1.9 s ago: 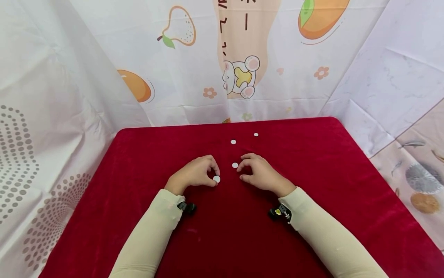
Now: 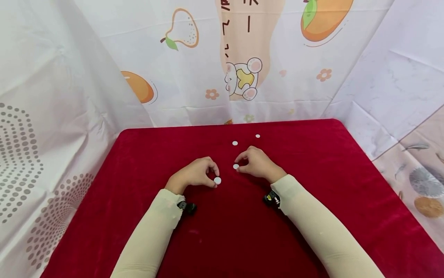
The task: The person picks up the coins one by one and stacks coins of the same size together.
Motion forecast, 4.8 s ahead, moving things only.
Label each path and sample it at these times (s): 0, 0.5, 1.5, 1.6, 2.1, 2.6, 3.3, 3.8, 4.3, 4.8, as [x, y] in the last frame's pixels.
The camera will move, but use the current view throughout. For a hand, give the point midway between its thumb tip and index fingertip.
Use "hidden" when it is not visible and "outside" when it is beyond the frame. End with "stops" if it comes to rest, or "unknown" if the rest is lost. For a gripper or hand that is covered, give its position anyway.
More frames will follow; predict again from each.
medium white coin: [236, 167] [236, 167] [237, 167] [237, 167] [239, 168] [241, 170] [241, 175] [242, 180] stops
right hand: [234, 168] [234, 168] [236, 169] [236, 169] [238, 170] [239, 172] [240, 178] [241, 183] stops

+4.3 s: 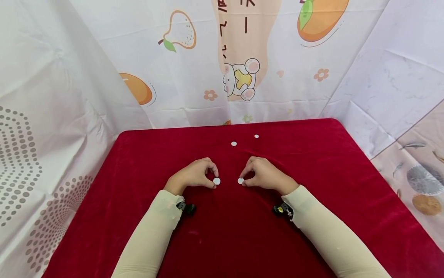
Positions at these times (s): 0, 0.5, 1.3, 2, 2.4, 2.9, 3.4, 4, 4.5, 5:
left hand: [214, 184] [213, 183] [214, 183] [213, 183] [213, 183] [213, 182] [220, 172] [222, 161] [224, 152] [226, 146]

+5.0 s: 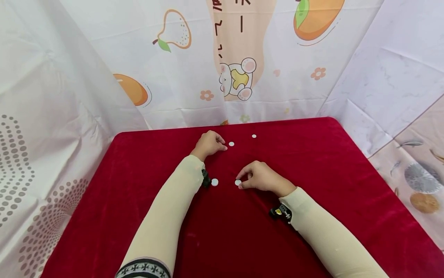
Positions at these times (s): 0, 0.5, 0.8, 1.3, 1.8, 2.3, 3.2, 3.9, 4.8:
medium white coin: [232, 144] [232, 144] [232, 144] [232, 144] [232, 144] [232, 144] [231, 144] [226, 144] [226, 154]

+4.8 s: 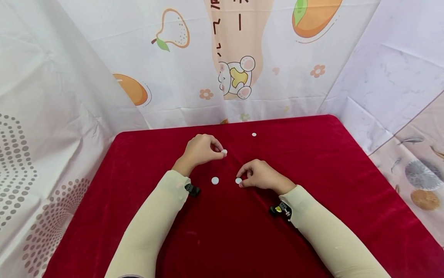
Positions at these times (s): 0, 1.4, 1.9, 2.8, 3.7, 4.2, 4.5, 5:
medium white coin: [225, 152] [230, 175] [229, 176] [232, 179] [234, 179] stops
left hand: [222, 154] [227, 177] [228, 179] [230, 182] [230, 181] [232, 182] stops

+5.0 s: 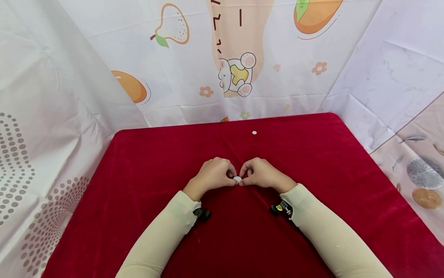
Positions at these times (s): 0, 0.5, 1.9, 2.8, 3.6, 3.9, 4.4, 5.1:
right hand: [240, 183] [240, 183] [240, 184] [240, 184] [241, 183] [241, 182] [244, 178] [250, 171]

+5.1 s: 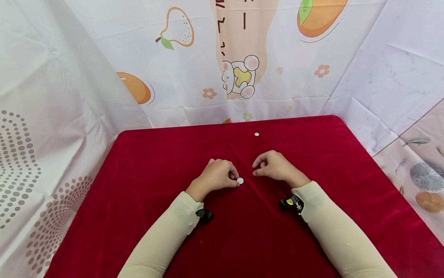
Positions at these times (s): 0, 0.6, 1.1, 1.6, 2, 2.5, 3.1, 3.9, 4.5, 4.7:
right hand: [253, 172] [259, 169] [264, 167] [266, 168] stops

